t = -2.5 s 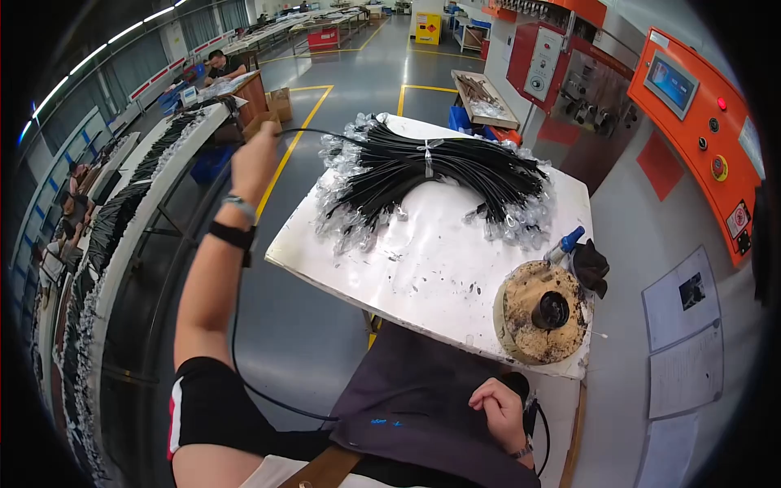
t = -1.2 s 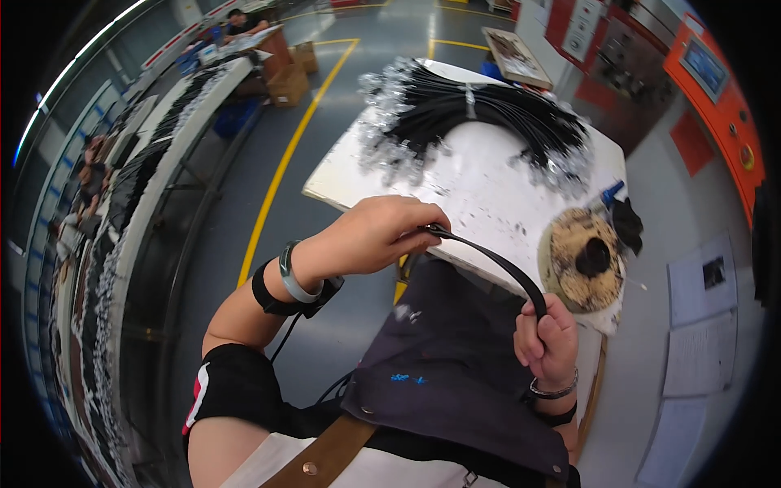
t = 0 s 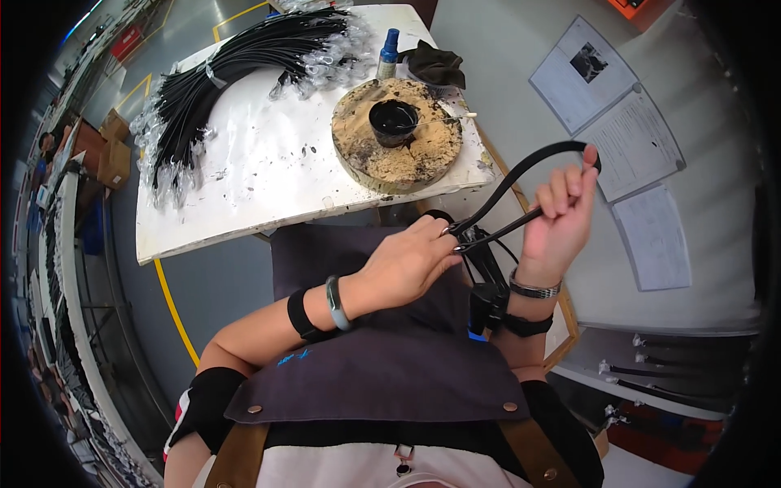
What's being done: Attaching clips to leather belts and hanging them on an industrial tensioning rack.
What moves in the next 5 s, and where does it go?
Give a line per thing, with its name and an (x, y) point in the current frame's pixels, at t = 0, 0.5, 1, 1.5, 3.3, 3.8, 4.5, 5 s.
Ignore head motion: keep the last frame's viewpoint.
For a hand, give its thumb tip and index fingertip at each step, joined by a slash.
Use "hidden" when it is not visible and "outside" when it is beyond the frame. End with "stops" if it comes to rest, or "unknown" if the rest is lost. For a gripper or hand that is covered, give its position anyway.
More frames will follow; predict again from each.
black leather strap with metal clips: (574, 146) (539, 195) (507, 186) (475, 178) hidden (471, 174) (487, 176) (522, 146)
thin cotton swab applicator: (454, 117) (454, 117) (454, 117) (428, 104) (452, 181) (459, 181) (430, 101) (498, 155)
left hand: (461, 267)/(450, 256) (413, 257)/(407, 248) (405, 261)/(394, 257) (375, 259)/(364, 255) unknown
right hand: (601, 174)/(590, 149) (567, 206)/(558, 201) (542, 192)/(536, 187) (464, 86)/(452, 101) (508, 142)/(490, 163) (517, 143)/(498, 162) (466, 84)/(454, 100) (567, 125)/(551, 139)

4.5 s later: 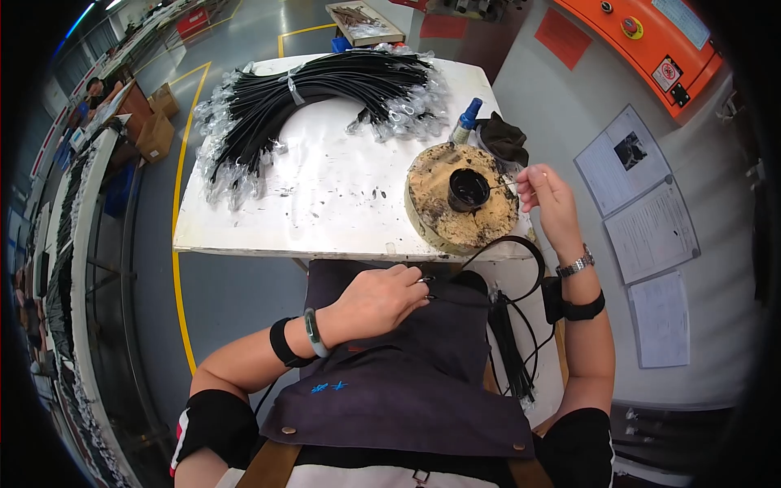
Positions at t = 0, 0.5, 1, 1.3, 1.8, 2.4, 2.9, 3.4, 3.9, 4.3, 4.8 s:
black leather strap with metal clips: (537, 254) (571, 234) (575, 240) (571, 239) (566, 240) (563, 240) (565, 242) (517, 292) (452, 279) (434, 299) (427, 285)
thin cotton swab applicator: (508, 182) (553, 239) (551, 280) (548, 281) (544, 283) (548, 283) (551, 285) (535, 227) (514, 172) (508, 189) (504, 178)
left hand: (425, 304)/(415, 297) (461, 284)/(449, 278) (469, 292)/(453, 289) (469, 294)/(455, 290) (464, 294)/(451, 291) (464, 294)/(450, 291) (466, 296)/(453, 292) (422, 323)/(410, 326) (355, 317)/(341, 338) (343, 325)/(330, 346) (319, 321)/(310, 344)
right hand: (534, 169)/(520, 181) (609, 219)/(594, 230) (603, 266)/(583, 277) (597, 267)/(578, 278) (594, 269)/(575, 278) (599, 271)/(579, 281) (600, 274)/(579, 284) (617, 231)/(600, 236) (569, 153)/(554, 165) (539, 168)/(531, 185) (531, 156)/(516, 170)

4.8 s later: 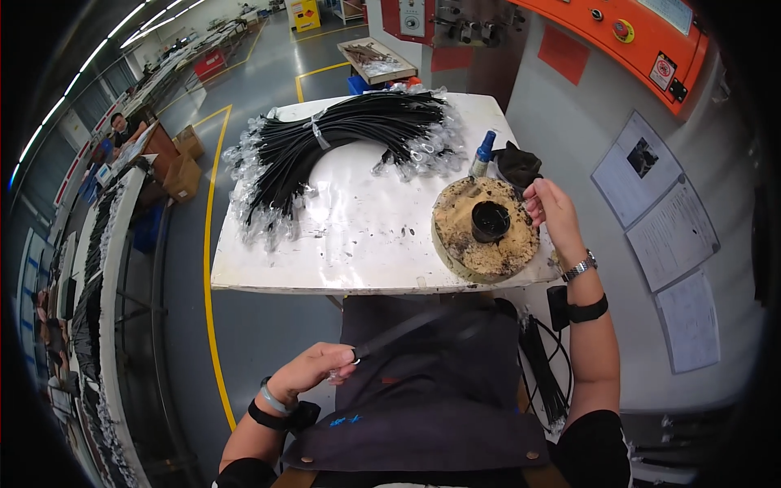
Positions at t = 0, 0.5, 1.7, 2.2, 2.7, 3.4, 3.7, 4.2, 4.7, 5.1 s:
black leather strap with metal clips: (451, 315) (263, 198) (320, 176) (263, 176) (283, 171) (292, 148) (276, 152) (281, 142) (269, 149) (263, 151)
left hand: (351, 353)/(343, 375) (235, 257)/(227, 271) (276, 269)/(270, 255) (250, 300)/(260, 313) (275, 292)/(289, 307) (268, 273)/(262, 284) (258, 278)/(259, 291) (270, 270)/(283, 286) (261, 269)/(279, 287) (256, 271)/(276, 287)
right hand: (541, 179)/(529, 195) (463, 223)/(443, 192) (235, 308)/(189, 284) (358, 364)/(348, 361) (390, 371)/(394, 370) (292, 399)/(297, 393) (357, 372)/(362, 373) (400, 366)/(400, 370) (392, 371)/(392, 375) (389, 373)/(389, 377)

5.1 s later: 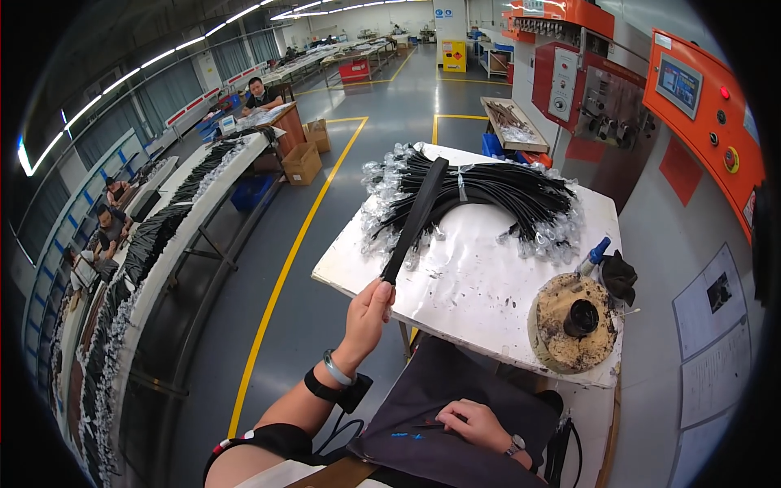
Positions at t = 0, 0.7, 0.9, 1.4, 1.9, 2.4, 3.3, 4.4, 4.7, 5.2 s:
black leather strap with metal clips: (431, 185) (419, 167) (420, 166) (407, 178) (408, 180) (408, 182) (460, 141) (517, 296) (480, 204) (448, 181)
right hand: (445, 416)/(442, 419) (443, 415)/(440, 419) (443, 415)/(440, 419) (440, 419)/(440, 420) (374, 380)/(363, 367) (427, 369)/(423, 364) (434, 370)/(426, 354) (628, 319)/(632, 304) (637, 309)/(636, 299) (400, 390)/(395, 368)

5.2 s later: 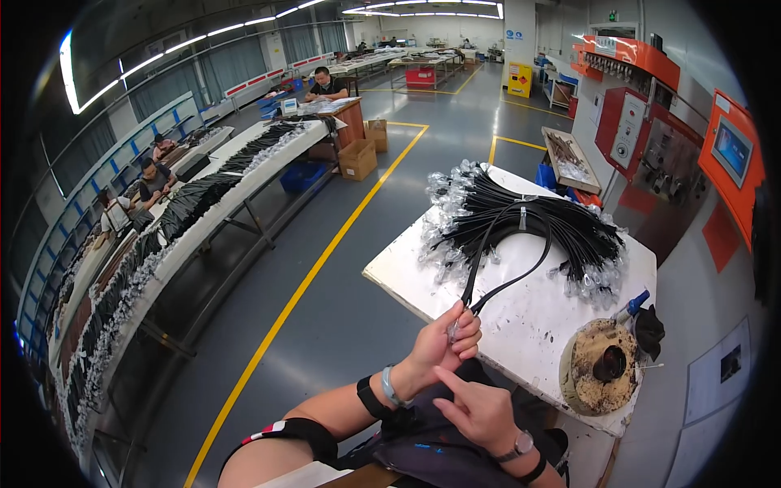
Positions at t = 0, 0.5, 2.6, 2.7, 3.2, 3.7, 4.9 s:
black leather strap with metal clips: (525, 210) (585, 296) hidden hidden (557, 424) (605, 420) (616, 435)
thin cotton swab applicator: (650, 366) (650, 366) (599, 403) (599, 403) (621, 395) (640, 388) (654, 369)
left hand: (460, 302)/(458, 327) (432, 339)/(410, 365) unknown
right hand: (439, 401)/(441, 379) (638, 401)/(628, 405) (629, 381)/(614, 393) (628, 382)/(613, 393) (632, 382)/(624, 392) (686, 374)/(674, 383) (682, 364)/(668, 369)

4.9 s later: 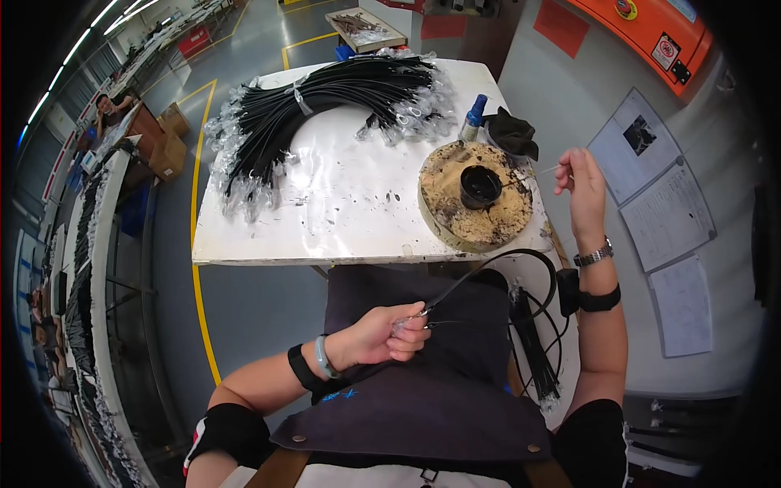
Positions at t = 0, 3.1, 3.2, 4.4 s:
black leather strap with metal clips: (543, 259) (530, 246) (533, 246) (549, 239)
thin cotton swab applicator: (541, 171) (541, 226) (543, 226) (565, 224)
left hand: (421, 301)/(401, 326) (431, 298)/(414, 322) (432, 298)/(414, 323) (435, 292)/(416, 314)
right hand: (576, 151)/(561, 163) (594, 194)/(582, 204) (598, 194)/(585, 204) (614, 208)/(597, 212)

